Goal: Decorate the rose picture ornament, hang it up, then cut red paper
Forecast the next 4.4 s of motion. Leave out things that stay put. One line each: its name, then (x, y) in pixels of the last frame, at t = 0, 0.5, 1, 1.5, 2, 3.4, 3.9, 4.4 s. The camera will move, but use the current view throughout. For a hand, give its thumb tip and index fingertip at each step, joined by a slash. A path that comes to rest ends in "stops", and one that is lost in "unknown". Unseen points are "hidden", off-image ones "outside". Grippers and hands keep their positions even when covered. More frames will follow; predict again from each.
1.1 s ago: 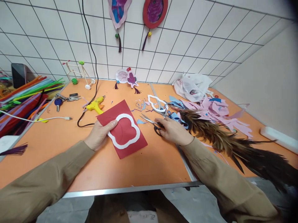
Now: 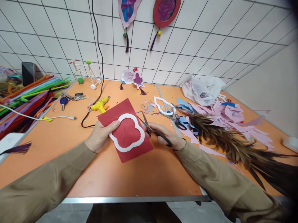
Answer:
black-handled scissors: (153, 131) (152, 134) (152, 136) (151, 135) (151, 135) (153, 136) stops
right hand: (158, 139)/(143, 133) (155, 143)/(147, 140) (151, 144)/(141, 139) (150, 143)/(138, 138) (149, 142)/(139, 139) (152, 145)/(144, 140) stops

